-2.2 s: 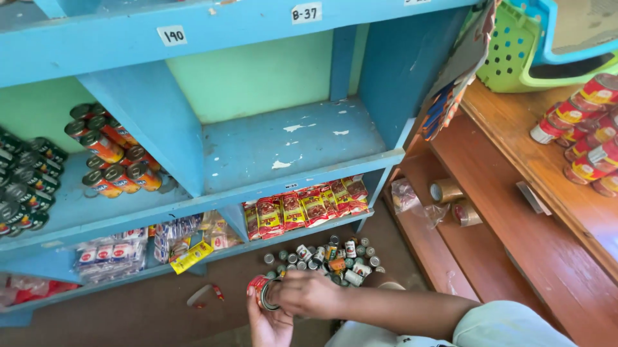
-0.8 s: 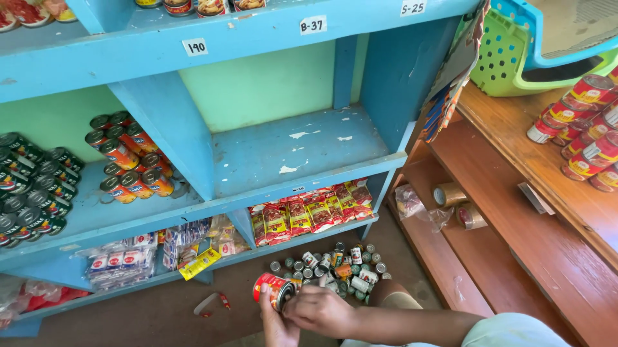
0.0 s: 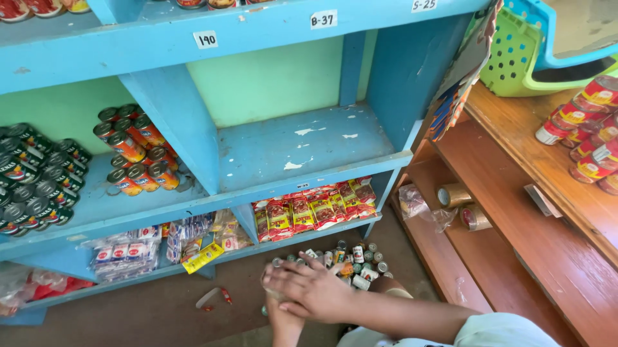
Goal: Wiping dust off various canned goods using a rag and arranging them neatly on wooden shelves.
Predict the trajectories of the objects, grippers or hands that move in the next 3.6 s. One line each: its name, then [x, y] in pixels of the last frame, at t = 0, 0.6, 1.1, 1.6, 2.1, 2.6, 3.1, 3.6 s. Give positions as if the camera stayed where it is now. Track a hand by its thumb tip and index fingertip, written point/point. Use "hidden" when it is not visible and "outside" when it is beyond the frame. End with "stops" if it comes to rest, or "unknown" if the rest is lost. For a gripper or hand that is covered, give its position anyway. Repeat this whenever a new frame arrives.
gray-brown rag: [273, 287] [306, 267] [308, 302] [312, 303] [306, 302] [306, 305] [304, 315] [324, 298]
red and yellow can with red lid: [283, 283] [288, 277] [290, 278] [293, 290] [289, 288] [294, 291] [296, 290] [286, 289]
left hand: [306, 285]/[280, 265] [301, 284]/[283, 266] [302, 275]/[284, 266] [307, 284]/[289, 271] [306, 285]/[283, 275] [303, 288]/[286, 278] [301, 289]/[287, 277] [310, 287]/[276, 275]
right hand: [284, 307]/[269, 282] [299, 289]/[298, 268] [308, 306]/[302, 284] [306, 301]/[295, 275] [306, 298]/[298, 276] [308, 325]/[298, 298] [304, 327]/[294, 294] [339, 272]/[320, 262]

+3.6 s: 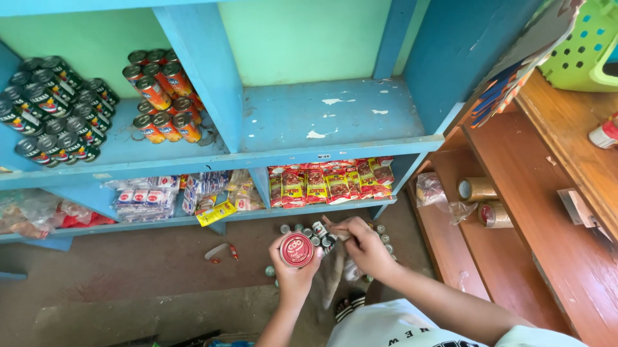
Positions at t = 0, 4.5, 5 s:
gray-brown rag: [332, 265] [483, 39] [501, 159]
red and yellow can with red lid: [296, 251] outside outside
right hand: [352, 244]/[333, 231] outside [443, 163]/[450, 122]

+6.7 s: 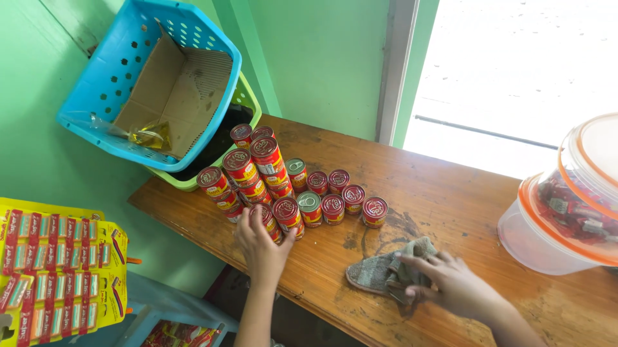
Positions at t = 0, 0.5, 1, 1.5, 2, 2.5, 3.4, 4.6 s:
gray-brown rag: [391, 273] [384, 276] [384, 276] [384, 276] [386, 255] [257, 309] outside outside
red and yellow can with silver pull-tab lid: [309, 208] [304, 209] [326, 185] [376, 249] [321, 299] [273, 344] outside outside
left hand: [295, 229]/[260, 206] [300, 247]/[285, 223] unknown
right hand: [402, 287]/[397, 253] [306, 224]/[294, 186] [333, 203]/[336, 158] [397, 264]/[393, 197] [395, 278]/[381, 237] [302, 336]/[284, 313] outside outside

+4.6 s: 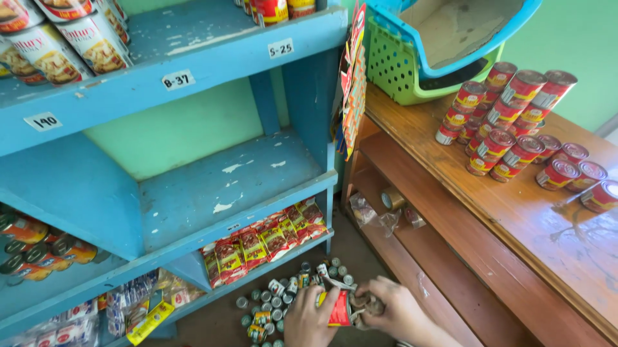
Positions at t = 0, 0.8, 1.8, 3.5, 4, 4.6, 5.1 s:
gray-brown rag: [359, 301] [373, 305] [363, 327] [353, 268] [336, 256] [356, 265] hidden
red and yellow can with silver pull-tab lid: [334, 307] [340, 305] [337, 303] [350, 311] [339, 291] [352, 285] [375, 269]
left hand: [331, 318]/[337, 288] [330, 318]/[340, 287] [337, 319]/[332, 286] [323, 292]/[345, 276] [343, 300]/[344, 275] [351, 284]/[330, 260] [387, 271]/[360, 255]
right hand: [368, 317]/[360, 293] [366, 314]/[364, 300] [362, 326]/[354, 310] [364, 288]/[356, 265] [360, 289]/[358, 259] [374, 273]/[347, 278] [389, 269]/[375, 265]

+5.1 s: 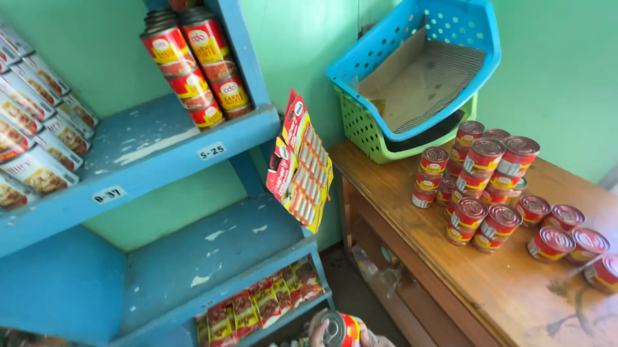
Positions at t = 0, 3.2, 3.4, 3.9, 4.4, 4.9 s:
gray-brown rag: hidden [391, 261] [394, 264] outside outside outside
red and yellow can with silver pull-tab lid: [517, 191] [517, 191] [517, 191] [517, 191] [470, 174] outside
left hand: [356, 333]/[325, 315] [226, 113]/[228, 115] [321, 198]/[319, 203] [520, 212]/[524, 198] [466, 192]/[462, 184] [567, 232]/[575, 183]
right hand: [364, 327]/[354, 318] [397, 251]/[405, 243] [405, 252]/[409, 240] outside unknown

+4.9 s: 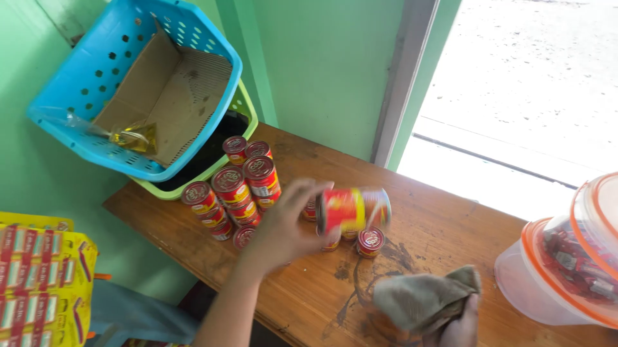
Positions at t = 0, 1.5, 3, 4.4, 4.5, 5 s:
gray-brown rag: [425, 299] outside [346, 309] outside outside outside
red and yellow can with silver pull-tab lid: [353, 209] outside [305, 311] outside outside outside
left hand: [335, 233]/[327, 185] outside [286, 287]/[300, 287] outside outside outside
right hand: [475, 299]/[457, 276] outside [319, 336]/[321, 329] outside outside outside

